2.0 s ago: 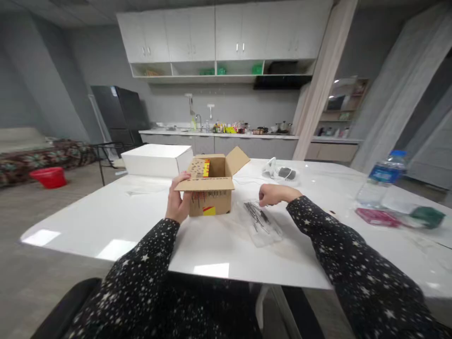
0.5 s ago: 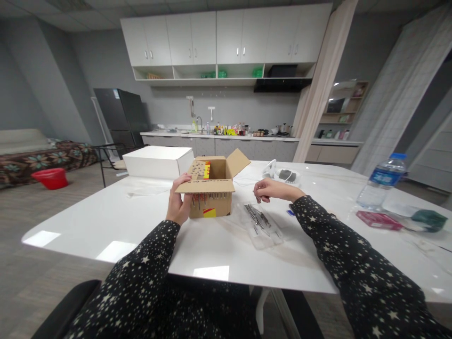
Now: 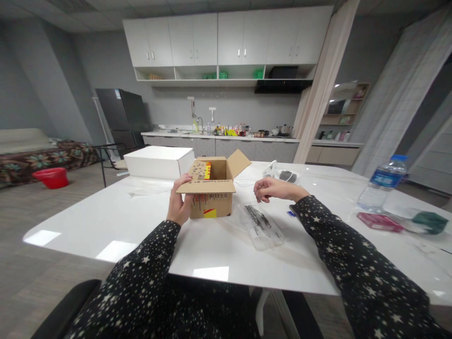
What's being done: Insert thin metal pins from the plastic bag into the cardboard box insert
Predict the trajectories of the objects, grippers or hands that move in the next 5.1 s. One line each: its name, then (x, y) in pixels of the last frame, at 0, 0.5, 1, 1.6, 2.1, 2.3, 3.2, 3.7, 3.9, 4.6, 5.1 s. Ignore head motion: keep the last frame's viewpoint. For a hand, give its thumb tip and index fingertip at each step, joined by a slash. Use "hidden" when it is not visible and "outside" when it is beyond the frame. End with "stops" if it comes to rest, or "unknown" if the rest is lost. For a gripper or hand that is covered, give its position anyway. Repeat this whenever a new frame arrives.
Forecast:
right hand: (259, 197)/(257, 197) (265, 208)/(262, 207) (261, 211)/(262, 211) (262, 211)/(262, 211) (262, 212)/(265, 213) (263, 207)/(268, 209) (263, 200)/(267, 202) (263, 204)/(265, 206) (262, 204)/(263, 205) (266, 223)/(262, 215) (266, 208)/(268, 209)

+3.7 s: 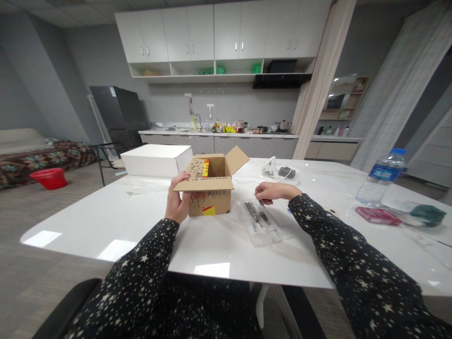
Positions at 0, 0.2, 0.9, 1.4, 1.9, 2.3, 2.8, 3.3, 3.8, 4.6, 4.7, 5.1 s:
right hand: (260, 200)/(262, 203) (260, 201)/(261, 201) (263, 220)/(260, 212) (263, 205)/(266, 205) (261, 207)/(263, 206) (256, 202)/(251, 202) (252, 209)/(260, 213) (254, 209)/(258, 213) (256, 210)/(252, 207) (257, 209)/(255, 211) (258, 208)/(255, 210) (262, 202)/(256, 197)

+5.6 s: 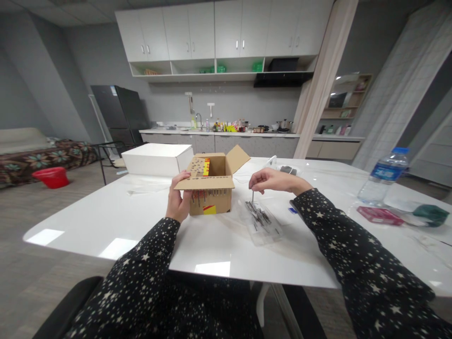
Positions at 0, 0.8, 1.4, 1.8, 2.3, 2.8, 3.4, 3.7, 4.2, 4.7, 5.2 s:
thin metal pin: (253, 197) (236, 170) (228, 162) (212, 158) (194, 165) (185, 168) (183, 171) (181, 173) stops
left hand: (189, 187)/(190, 177) (186, 185)/(187, 174) (183, 186)/(184, 174) (180, 187)/(179, 170) (180, 188)/(177, 175) (182, 189)/(177, 175) stops
right hand: (254, 191)/(251, 190) (229, 181)/(239, 172) (226, 155)/(231, 154) (211, 151)/(214, 148) (192, 158)/(197, 155) (184, 160)/(187, 159) (182, 165)/(184, 159) (181, 167)/(181, 159) (182, 166)/(184, 162) (181, 168)/(188, 165) (181, 170)/(189, 167)

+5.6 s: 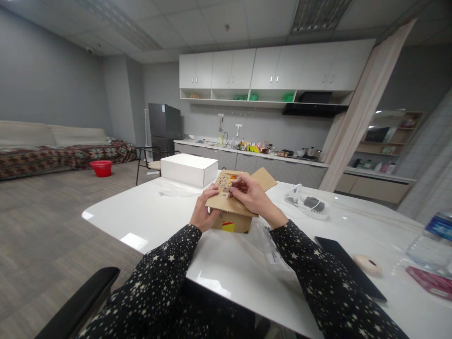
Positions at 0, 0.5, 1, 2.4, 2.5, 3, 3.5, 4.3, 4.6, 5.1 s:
right hand: (229, 190)/(236, 188) (230, 189)/(235, 188) (229, 191)/(235, 190) (237, 197)/(235, 202) (235, 197)/(232, 203) (239, 195)/(228, 198) (244, 196)/(232, 196) (286, 243)/(281, 240) (285, 248)/(280, 245) (287, 241)/(287, 244)

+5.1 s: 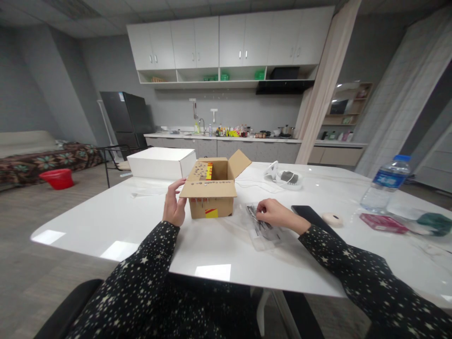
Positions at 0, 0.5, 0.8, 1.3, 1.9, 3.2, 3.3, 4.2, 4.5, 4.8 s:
clear plastic pin case: (263, 228) (263, 228) (263, 228) (262, 226) (260, 225) (259, 223) (259, 222) (258, 221) stops
right hand: (260, 216)/(260, 218) (262, 211)/(259, 213) (259, 216)/(252, 208) (258, 214)/(253, 207) (257, 210)/(253, 210) (258, 213)/(256, 212) stops

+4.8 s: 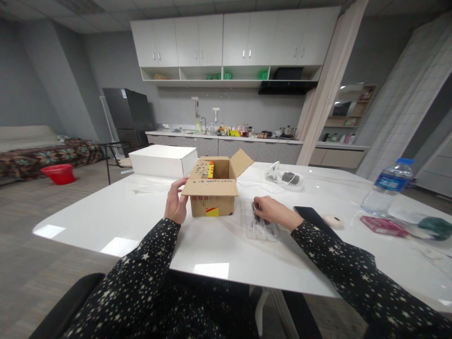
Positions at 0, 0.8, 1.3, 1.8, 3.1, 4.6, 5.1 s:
thin metal pin: (255, 207) (261, 199) (262, 205) (259, 202) (201, 174) (194, 179) (196, 181)
right hand: (260, 210)/(258, 211) (265, 195)/(263, 195) (265, 201)/(262, 200) (259, 199)/(258, 199) (202, 170)/(204, 159) (194, 173)/(198, 171) (197, 176)/(201, 174)

